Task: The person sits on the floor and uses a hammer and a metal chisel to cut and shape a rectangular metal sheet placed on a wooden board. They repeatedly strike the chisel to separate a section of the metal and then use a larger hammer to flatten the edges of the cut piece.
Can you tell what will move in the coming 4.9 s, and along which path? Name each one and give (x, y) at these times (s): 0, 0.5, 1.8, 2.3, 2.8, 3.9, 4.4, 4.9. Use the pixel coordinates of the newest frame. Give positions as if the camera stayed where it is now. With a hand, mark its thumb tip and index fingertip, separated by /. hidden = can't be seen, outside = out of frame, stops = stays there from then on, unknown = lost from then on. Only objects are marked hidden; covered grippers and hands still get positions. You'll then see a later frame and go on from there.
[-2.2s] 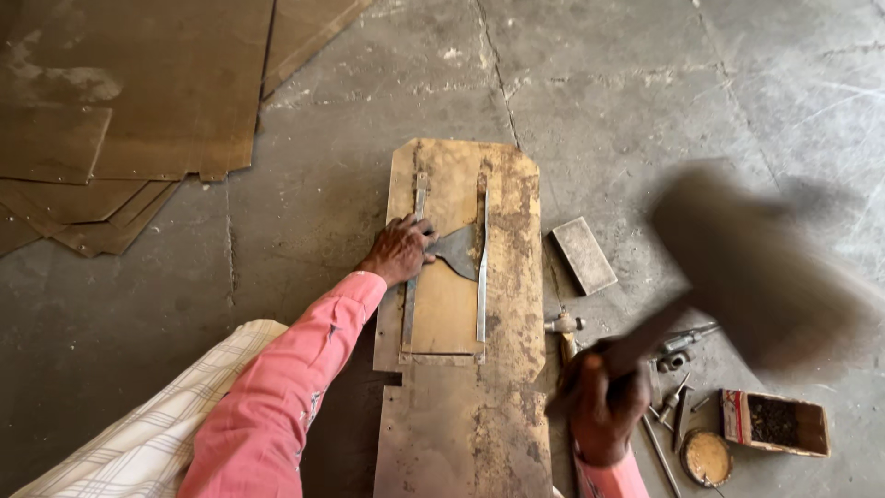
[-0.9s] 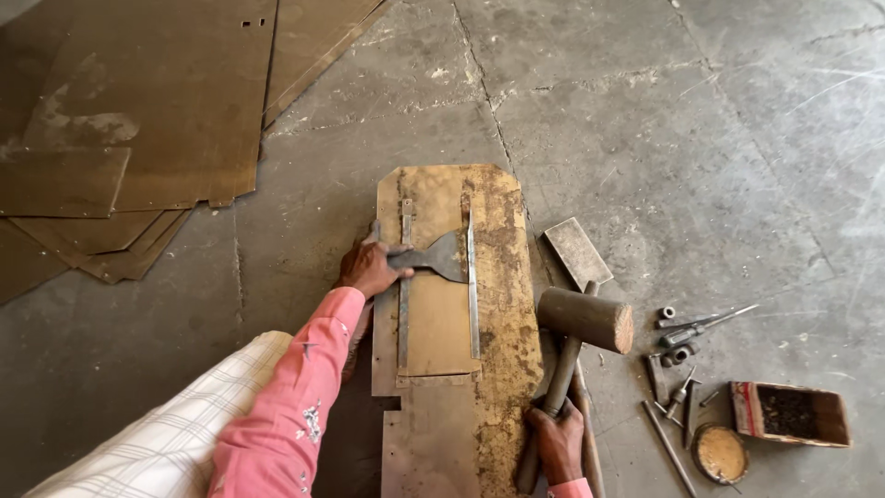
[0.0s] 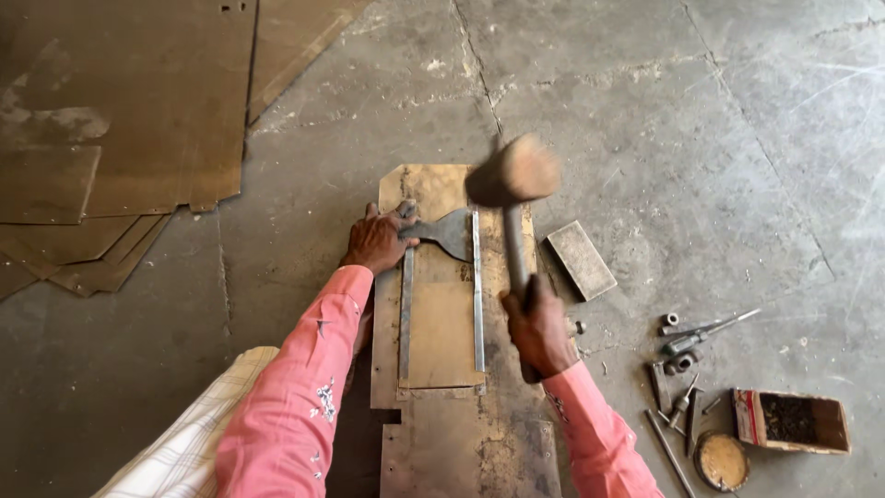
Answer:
wide flat metal chisel: (440, 232) (451, 223) (445, 282) (445, 288) (443, 271) (448, 254) (373, 202) (283, 242)
large wooden mallet: (513, 194) (599, 181) (538, 320) (689, 340) (518, 285) (509, 229) (608, 279) (638, 366)
left hand: (419, 242)/(417, 218) (429, 239)/(427, 214) (413, 299)/(410, 270) (426, 305)/(427, 278) (426, 289)/(428, 263) (429, 266)/(432, 243) (361, 240)/(359, 225) (273, 267)/(260, 236)
right hand: (512, 297)/(526, 296) (522, 286)/(545, 278) (520, 409)/(541, 401) (566, 389)/(574, 393) (527, 383)/(542, 374) (517, 331)/(534, 319) (583, 369)/(585, 366) (565, 452)/(578, 446)

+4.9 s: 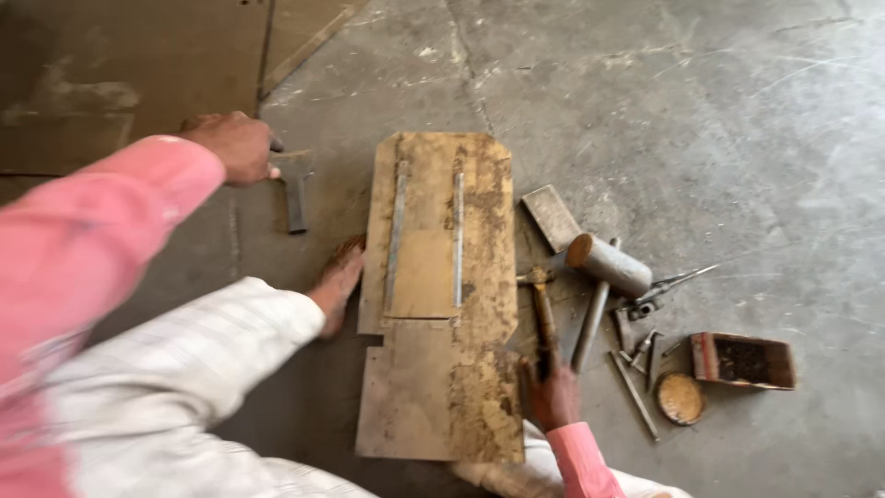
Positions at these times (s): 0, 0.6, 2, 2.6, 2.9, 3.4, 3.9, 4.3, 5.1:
metal panel with rails and sliding shutter: (440, 297) (447, 296) (381, 227) (394, 252) (403, 243) (408, 235) (362, 233) (376, 225) (372, 246)
left hand: (274, 185)/(263, 162) (418, 259)/(376, 256) (368, 183)/(359, 205) (404, 198)/(392, 197) (401, 270)/(397, 256) (397, 193)/(385, 180) (366, 208)/(358, 184) (373, 220)/(369, 207) (351, 221)/(363, 209)
right hand: (535, 359)/(548, 357) (555, 371)/(574, 358) (486, 337)/(487, 292) (418, 392)/(437, 355) (437, 390)/(450, 361) (445, 389)/(456, 358) (396, 378)/(400, 344) (399, 398)/(399, 363) (393, 405)/(399, 365)

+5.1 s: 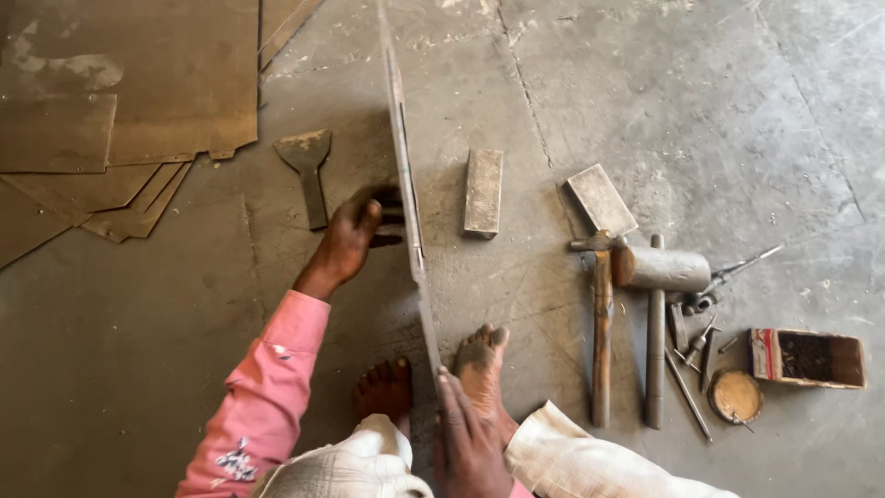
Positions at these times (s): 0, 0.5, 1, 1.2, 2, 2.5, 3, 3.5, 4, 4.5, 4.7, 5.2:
metal panel with rails and sliding shutter: (416, 249) (418, 245) (430, 161) (445, 192) (440, 201) stops
wide flat metal chisel: (308, 170) (308, 170) (325, 171) (331, 172) (354, 174) (281, 71) (494, 163) (509, 172) (516, 182) (510, 179) (508, 185) (511, 193)
ball-peen hammer: (602, 315) (602, 315) (602, 315) (602, 315) (602, 315) (597, 283) (616, 291) (663, 262) (589, 103) (568, 119) (560, 126) (592, 72)
left hand: (392, 221)/(402, 206) (431, 227)/(404, 231) (379, 87)/(376, 64) (407, 109)/(404, 89) (352, 156)/(321, 130) (284, 84)/(242, 44) (491, 172)/(502, 158) (530, 166)/(539, 169) (512, 183)/(476, 166) (510, 185)/(480, 164) (507, 191)/(473, 171) (509, 189)/(480, 165)
right hand: (442, 421)/(449, 381) (423, 400)/(434, 360) (588, 261)/(574, 238) (563, 282)/(555, 272) (547, 326)/(534, 330) (586, 290)/(609, 289) (601, 302)/(619, 309) (640, 278)/(648, 280) (606, 116)/(593, 87) (583, 126)/(564, 106) (587, 136)/(568, 117) (603, 81)/(596, 54)

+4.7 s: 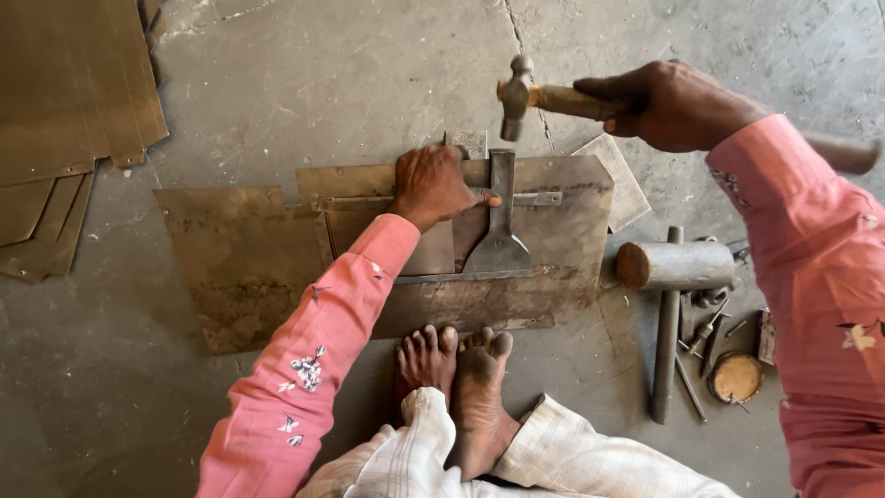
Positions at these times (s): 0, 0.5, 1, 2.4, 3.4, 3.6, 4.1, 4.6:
metal panel with rails and sliding shutter: (408, 256) (408, 256) (408, 256) (408, 256) (360, 250) (357, 250) (365, 250) (365, 247)
wide flat metal chisel: (499, 228) (501, 244) (502, 244) (217, 92) (228, 61) stops
ball-peen hammer: (574, 101) hidden outside (668, 399) (487, 285) (410, 224) (436, 200) (452, 186)
left hand: (500, 207)/(455, 174) (502, 212)/(463, 170) (506, 215)/(467, 170) (382, 121)/(349, 95) (381, 129)/(332, 136) (379, 131)/(332, 144) stops
right hand: (612, 130)/(586, 96) (644, 59)/(636, 5) (689, 48)/outside (577, 290)/(601, 278) (557, 289)/(580, 242) (530, 257)/(536, 214) (528, 256)/(531, 218) (533, 247)/(533, 208)

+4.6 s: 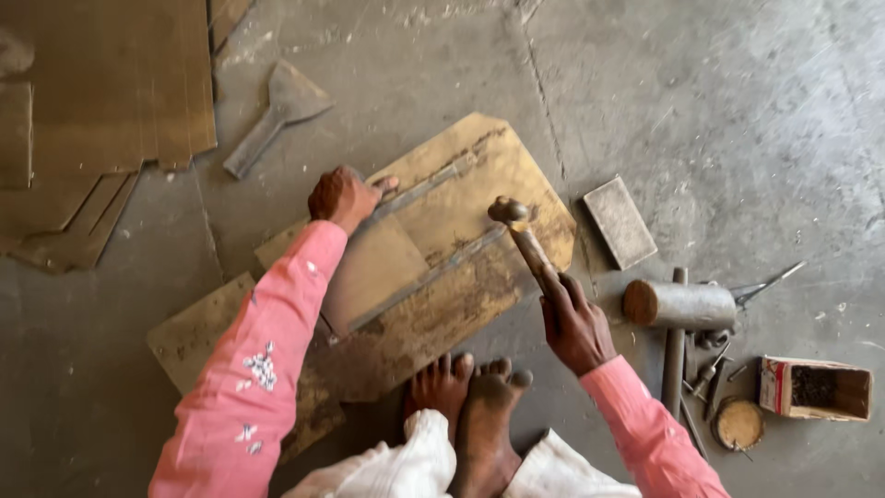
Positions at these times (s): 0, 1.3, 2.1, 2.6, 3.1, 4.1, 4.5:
metal panel with rails and sliding shutter: (380, 290) (447, 198) (393, 201) (407, 172) (405, 172) (355, 188) (353, 187)
ball-peen hammer: (534, 255) (577, 330) stops
left hand: (398, 185)/(351, 190) (329, 101)/(359, 110) outside (391, 204)/(379, 187) (387, 103)/(368, 86) (344, 96)/(338, 94) (350, 206)/(353, 184)
right hand: (544, 303)/(547, 266) (568, 352)/(580, 342) (392, 384)/(402, 333) (410, 359)/(406, 340) (410, 372)/(408, 348) (404, 391)/(396, 321) (396, 405)/(393, 319)

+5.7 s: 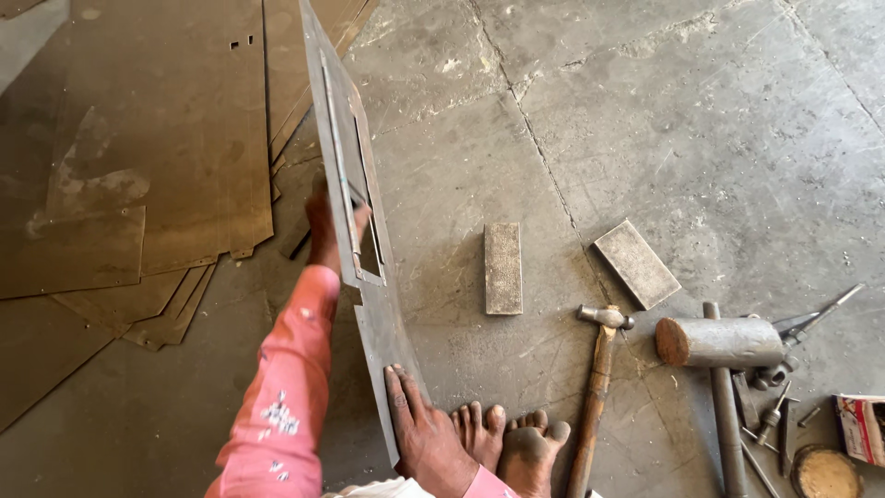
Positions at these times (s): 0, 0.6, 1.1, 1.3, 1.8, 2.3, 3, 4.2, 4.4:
metal panel with rails and sliding shutter: (364, 256) (357, 264) (405, 269) (474, 296) (500, 338) (473, 307) stops
wide flat metal chisel: (300, 238) (300, 238) (300, 238) (300, 238) (300, 238) (313, 202) (428, 185) (525, 278) (528, 282)
ball-peen hammer: (597, 380) (597, 380) (597, 380) (602, 394) (610, 420) (618, 446) outside (583, 192) (588, 200)
left hand: (367, 195)/(355, 177) (308, 223)/(313, 217) (341, 210)/(337, 193) (483, 194)/(464, 192) (501, 257)/(489, 246) (306, 257)/(271, 238) (406, 150)/(403, 135) (551, 283)/(520, 286) (554, 287)/(522, 289)
right hand: (413, 454)/(410, 374) (390, 438)/(373, 372) (553, 367)/(552, 331) (578, 376)/(566, 381) (598, 437)/(604, 450) (599, 456)/(624, 458) outside (607, 227)/(577, 199) (618, 202)/(591, 169)

